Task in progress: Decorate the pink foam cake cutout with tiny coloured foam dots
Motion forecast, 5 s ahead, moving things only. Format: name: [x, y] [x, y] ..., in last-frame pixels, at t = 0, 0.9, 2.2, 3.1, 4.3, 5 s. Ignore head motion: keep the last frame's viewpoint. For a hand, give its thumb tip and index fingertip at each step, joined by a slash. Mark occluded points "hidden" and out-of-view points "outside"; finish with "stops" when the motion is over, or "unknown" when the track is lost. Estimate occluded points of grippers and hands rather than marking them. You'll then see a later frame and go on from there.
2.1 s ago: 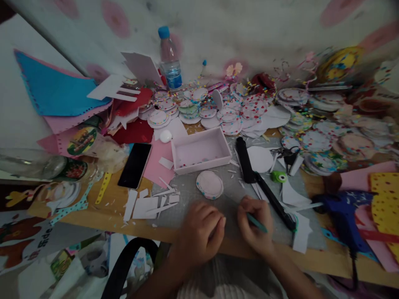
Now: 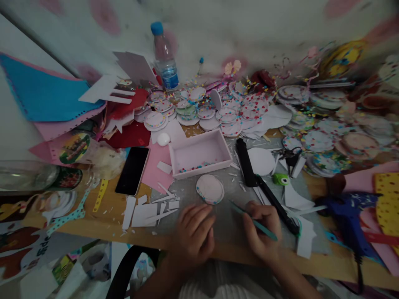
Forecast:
teal tweezers: [256, 223] [258, 168] [231, 171] [241, 174] hidden hidden
left hand: [207, 228]/[217, 218] [179, 181]/[187, 181] stops
right hand: [246, 213]/[253, 220] [248, 170]/[250, 165] [229, 171]/[228, 173] [236, 176]/[235, 175] [219, 165]/[216, 171] [213, 164]/[209, 171]

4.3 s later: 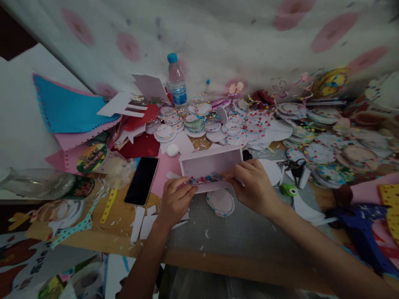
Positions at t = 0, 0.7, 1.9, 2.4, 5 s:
teal tweezers: hidden hidden [287, 217] [295, 221] [218, 251]
blue hot glue gun: [363, 226] [363, 226] [363, 226] [363, 226] [299, 238]
left hand: [191, 190]/[198, 188] [191, 190]/[199, 189] [243, 217]/[250, 222] [244, 214]/[254, 221] [220, 231]/[217, 255]
right hand: [230, 175]/[228, 180] [224, 174]/[221, 180] [282, 216]/[299, 222] [294, 222]/[308, 227] [276, 250]/[272, 248]

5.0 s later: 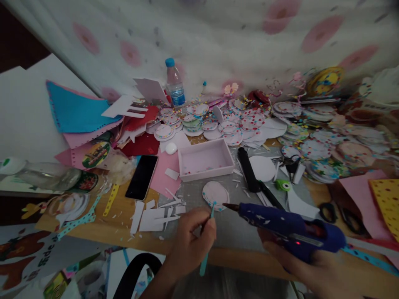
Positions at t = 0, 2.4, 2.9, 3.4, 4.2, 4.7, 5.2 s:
teal tweezers: [208, 237] [219, 247] [249, 257] [260, 232] [252, 228] [250, 224] [249, 225]
blue hot glue gun: [290, 229] hidden [339, 209] stops
left hand: [211, 219]/[206, 240] [221, 228]/[220, 252] [241, 230]/[237, 249] [238, 242]/[240, 240] [235, 245]/[237, 221] stops

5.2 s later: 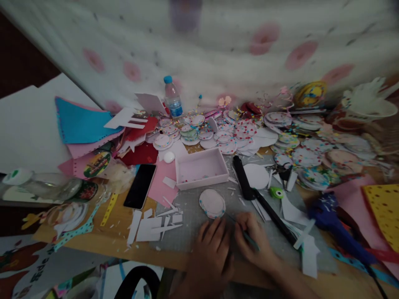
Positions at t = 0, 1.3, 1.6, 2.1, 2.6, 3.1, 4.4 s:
teal tweezers: [244, 233] hidden hidden [228, 167] [254, 214] [264, 228] [252, 246]
left hand: [232, 254]/[234, 229] [185, 195]/[194, 191] [185, 195]/[193, 191] [185, 188]/[191, 181] [212, 215]/[220, 206] [212, 222]/[221, 224] [209, 226]/[221, 224]
right hand: [238, 225]/[243, 232] [214, 178]/[213, 181] [211, 178]/[212, 180] [216, 167]/[235, 166] [242, 209]/[265, 212] [253, 223]/[272, 227] [242, 240]/[266, 251]

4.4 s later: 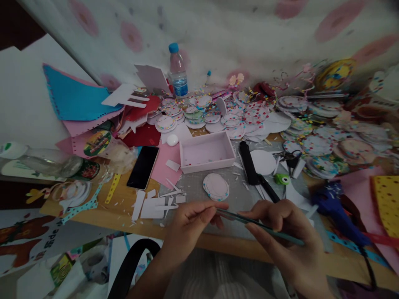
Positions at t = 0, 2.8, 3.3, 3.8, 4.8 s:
teal tweezers: [261, 227] [204, 216] [219, 225] stops
blue hot glue gun: [334, 206] hidden [289, 231] [284, 228] [283, 228]
left hand: [216, 207]/[227, 206] [205, 203]/[210, 219] [224, 223]/[218, 252] [224, 226]/[217, 251] [225, 226]/[216, 251]

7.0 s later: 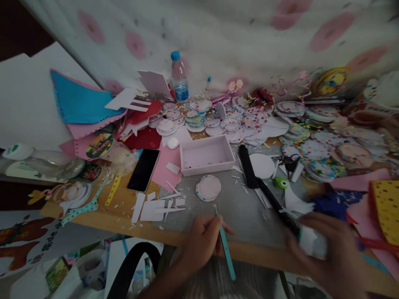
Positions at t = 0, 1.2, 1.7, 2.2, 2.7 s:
teal tweezers: [225, 245] [232, 225] [227, 222] [226, 229] [225, 226]
left hand: [222, 215]/[233, 237] [202, 225]/[209, 212] stops

